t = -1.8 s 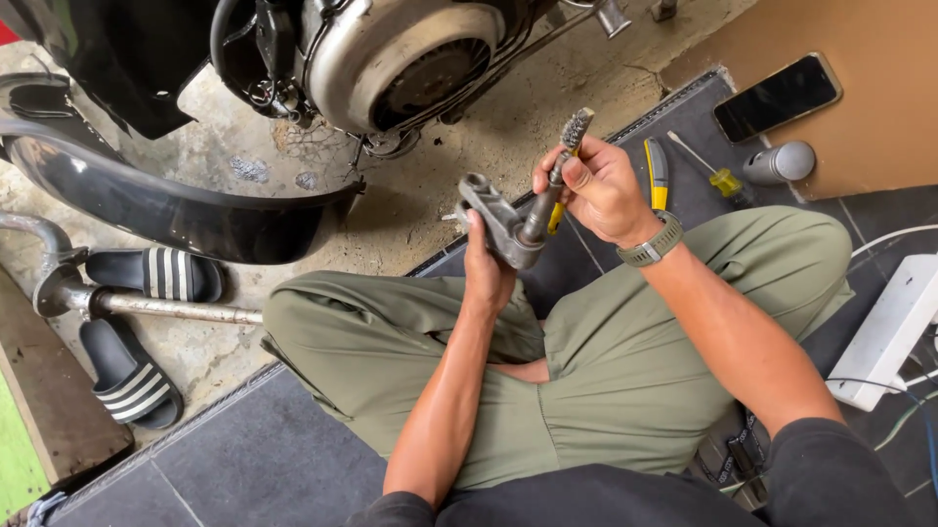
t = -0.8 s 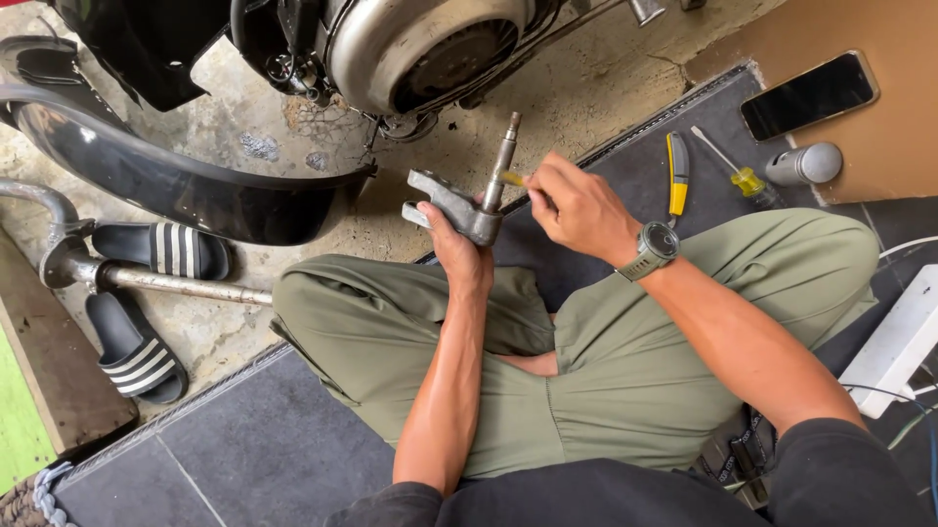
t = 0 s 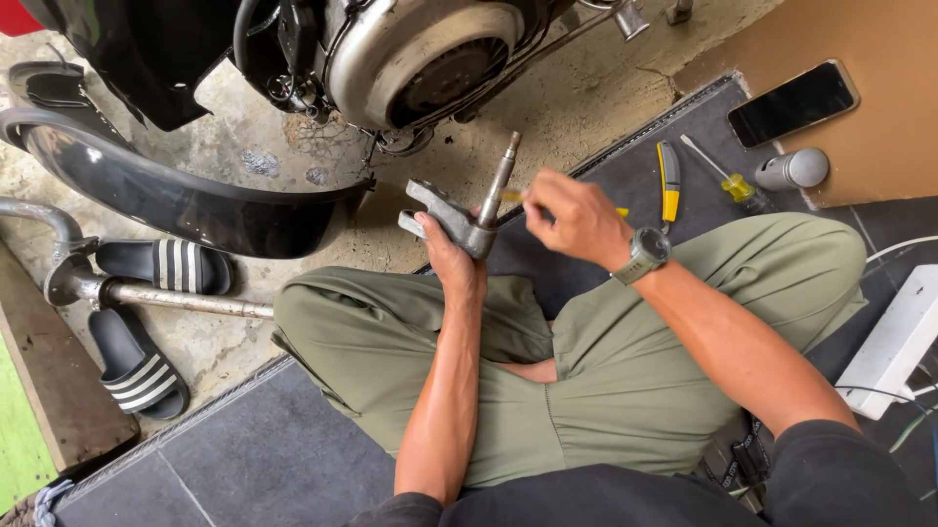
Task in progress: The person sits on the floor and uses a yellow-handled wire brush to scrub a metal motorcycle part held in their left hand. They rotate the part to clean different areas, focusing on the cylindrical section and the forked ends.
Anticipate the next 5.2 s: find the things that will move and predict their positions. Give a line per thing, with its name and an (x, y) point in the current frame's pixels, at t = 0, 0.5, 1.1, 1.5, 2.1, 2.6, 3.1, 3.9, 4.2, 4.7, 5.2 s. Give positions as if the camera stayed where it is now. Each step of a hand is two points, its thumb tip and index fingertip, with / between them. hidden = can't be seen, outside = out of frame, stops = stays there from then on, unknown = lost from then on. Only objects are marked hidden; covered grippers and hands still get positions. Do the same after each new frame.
yellow-handled wire brush: (554, 202) (558, 191) (569, 180) (560, 190) (561, 190) (548, 196) stops
left hand: (418, 216)/(450, 209) (419, 215)/(447, 206) (428, 215)/(446, 205) (423, 214)/(445, 207) (426, 216)/(449, 205) (433, 213)/(462, 205) (429, 212)/(459, 204) (427, 213)/(460, 205) (429, 213)/(461, 204) (434, 212)/(457, 201) (439, 216)/(444, 204)
right hand: (530, 207)/(542, 216) (532, 191)/(546, 201) (542, 175)/(554, 186) (537, 191)/(548, 199) (534, 193)/(544, 191) (527, 203)/(535, 200) (533, 199)/(536, 195) stops

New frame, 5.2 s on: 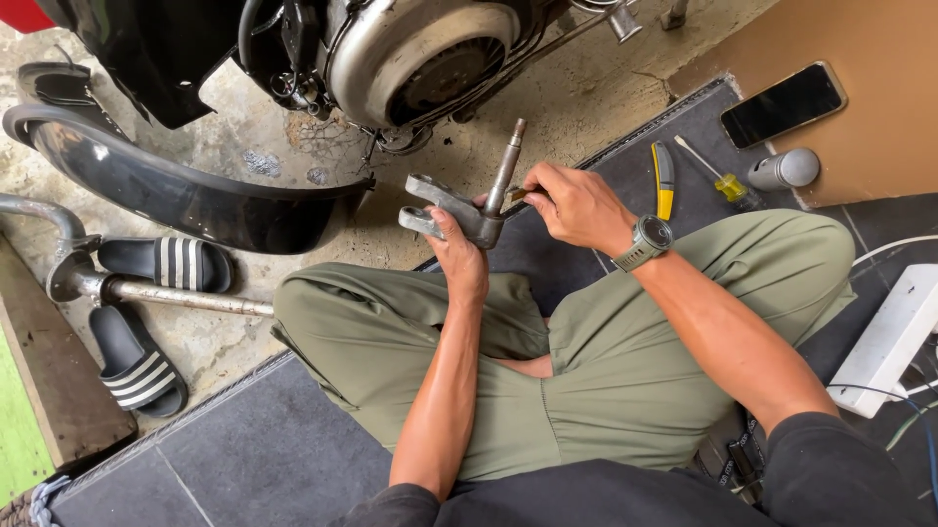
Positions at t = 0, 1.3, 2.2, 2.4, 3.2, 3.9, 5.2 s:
forked metal part with spindle: (476, 222) (482, 222) (485, 224) stops
left hand: (438, 213)/(442, 202) (435, 215)/(446, 199) (459, 206)/(460, 205) (452, 207)/(463, 206) (471, 206)/(472, 204) (464, 207)/(475, 210) (458, 207)/(471, 206)
right hand: (530, 197)/(532, 191) (534, 191)/(534, 185) (534, 197)/(533, 190) (535, 196)/(535, 187) (535, 200)/(543, 196) stops

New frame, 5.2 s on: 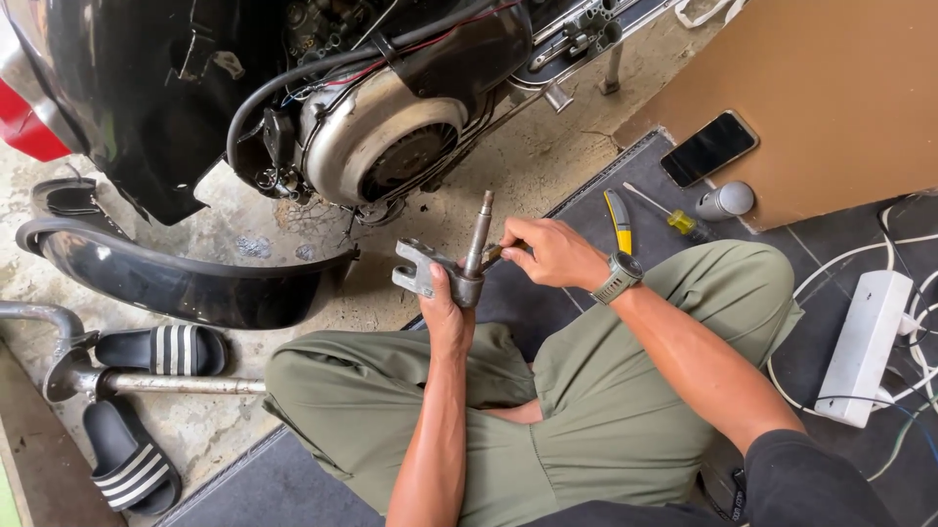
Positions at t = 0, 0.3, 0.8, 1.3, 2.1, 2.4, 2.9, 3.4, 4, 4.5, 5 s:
yellow-handled wire brush: (517, 244) (515, 245) (516, 245) (516, 248) (526, 235) (522, 238) (518, 243) (526, 243) (534, 233) (530, 238) (533, 230)
left hand: (433, 266)/(445, 264) (434, 266)/(443, 263) (436, 266)/(441, 264) (442, 268)/(435, 263) (435, 269)/(441, 264) (435, 269)/(439, 261) (431, 269)/(442, 263) (426, 270)/(440, 265) (435, 268)/(434, 264) (430, 270)/(425, 267) (433, 269)/(422, 266)
right hand: (506, 250)/(510, 252) (504, 252)/(509, 252) (504, 253)/(509, 251) (503, 254)/(507, 254) (510, 244)/(513, 239) (507, 249)/(509, 240) (502, 248)/(507, 246) (499, 252)/(506, 252) (503, 237)/(514, 242) (500, 244)/(512, 247) (506, 231)/(513, 235)

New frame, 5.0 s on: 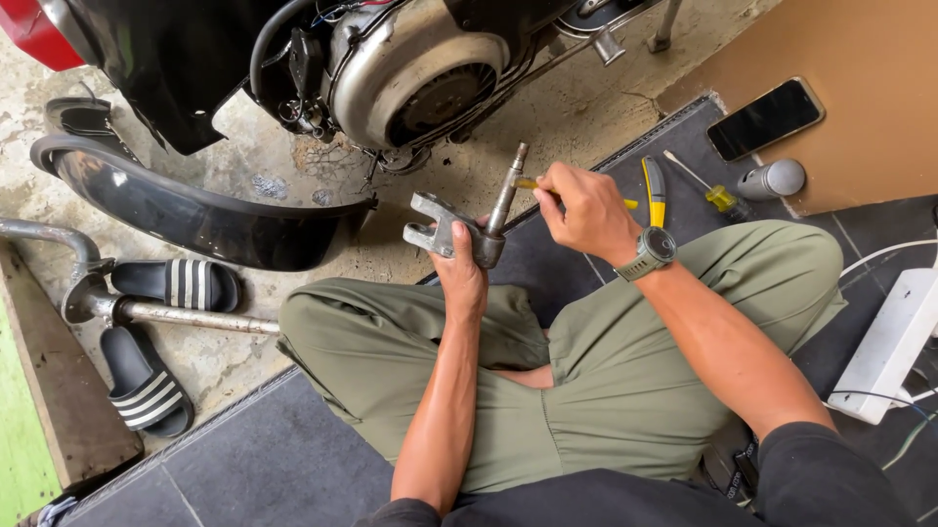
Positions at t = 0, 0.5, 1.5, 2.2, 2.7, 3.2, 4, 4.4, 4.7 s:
forked metal part with spindle: (484, 240) (484, 241) (484, 240) (486, 240) (489, 238) (486, 238) (471, 226) stops
yellow-handled wire brush: (569, 192) (563, 202) (561, 210) (567, 203) (571, 197) (572, 198) (585, 220) (602, 207) (560, 191)
left hand: (457, 225)/(445, 221) (463, 226)/(446, 221) (473, 220)/(447, 217) (479, 222)/(453, 220) (499, 224)/(465, 222) (489, 223)/(458, 221) (486, 232)/(442, 224) (484, 234)/(442, 220) (491, 230)/(455, 210)
right hand: (540, 190)/(547, 195) (529, 205)/(540, 203) (527, 217)/(536, 213) (533, 205)/(543, 201) (537, 194)/(547, 192) (538, 200)/(548, 197) (559, 229)/(557, 220) (568, 215)/(570, 207) (543, 195)/(544, 178)

